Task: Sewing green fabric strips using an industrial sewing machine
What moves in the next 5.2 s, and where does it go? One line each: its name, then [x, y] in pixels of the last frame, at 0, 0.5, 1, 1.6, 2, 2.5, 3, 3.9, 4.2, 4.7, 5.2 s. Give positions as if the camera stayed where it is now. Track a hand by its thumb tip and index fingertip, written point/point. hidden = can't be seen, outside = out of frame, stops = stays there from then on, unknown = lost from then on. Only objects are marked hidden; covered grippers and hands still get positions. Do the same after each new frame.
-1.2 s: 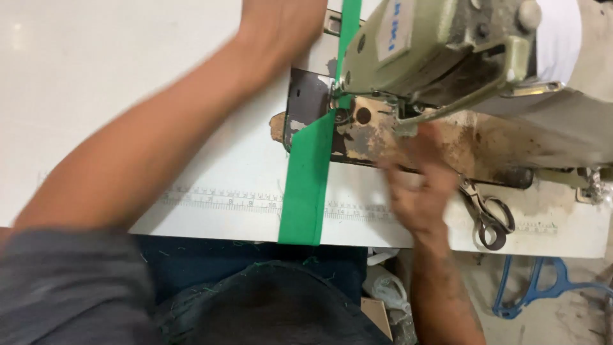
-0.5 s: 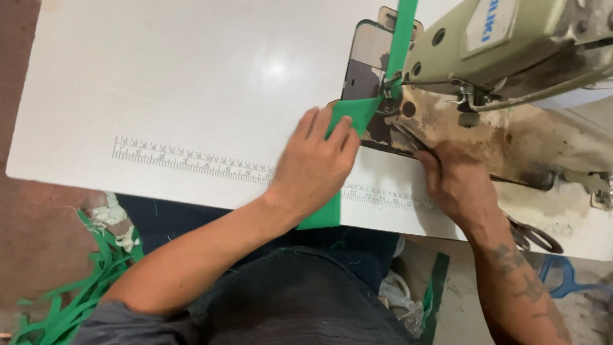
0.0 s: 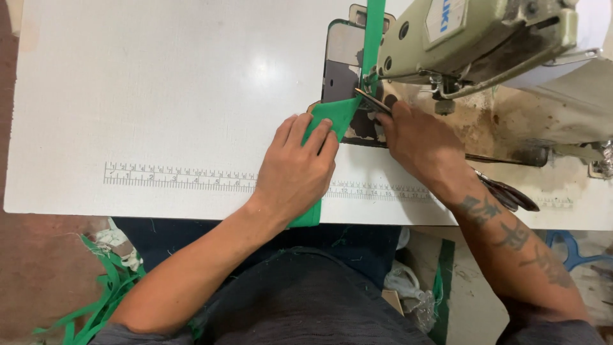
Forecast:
wide green fabric strip: [316, 168] [301, 169] [314, 178] [411, 205] [390, 200] [390, 205] [397, 205] [386, 201] [380, 199] [368, 188] [351, 169]
large metal scissors: [465, 171] [485, 176] [488, 160] stops
left hand: [327, 148]/[331, 136] [321, 187]/[309, 158] [357, 105]/[338, 95] [347, 165]/[349, 143] [343, 151]/[363, 108] [350, 200]/[353, 185] [347, 197]/[350, 183] [333, 175]/[343, 151] [328, 180]/[339, 150] [337, 173]/[336, 154] [331, 187]/[327, 164]
right hand: [380, 118]/[399, 126] [421, 148]/[423, 133] [296, 234]/[335, 186] [453, 222]/[501, 189] [340, 214]/[359, 187] [349, 220]/[361, 196] [361, 200]/[365, 192] [364, 205]/[352, 199] [362, 205]/[351, 198] [365, 201]/[343, 194] [347, 189]/[331, 179]

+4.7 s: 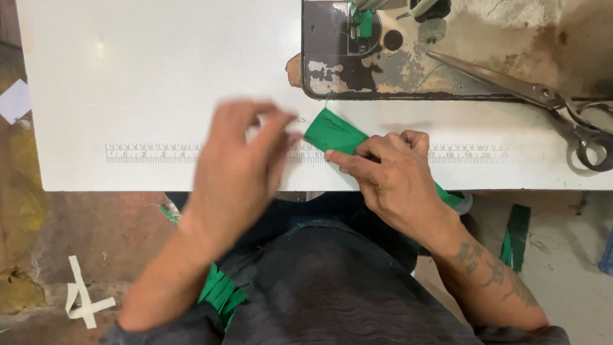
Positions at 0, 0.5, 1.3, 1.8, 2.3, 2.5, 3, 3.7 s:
wide green fabric strip: [362, 149] [335, 128] [326, 180] [327, 185] [315, 186] [316, 184] [319, 181] [317, 179]
left hand: [297, 134]/[290, 112] [308, 150]/[299, 125] [320, 166]/[313, 143] [322, 174]/[312, 140] [311, 169]/[309, 138] [311, 170]/[307, 147] [318, 173]/[309, 141] [312, 173]/[309, 142]
right hand: [358, 164]/[327, 157] [334, 151]/[314, 141] [382, 165]/[387, 149] [349, 228]/[349, 222] [315, 178]/[312, 149] [316, 175]/[306, 145] [319, 175]/[313, 135] [316, 174]/[310, 131]

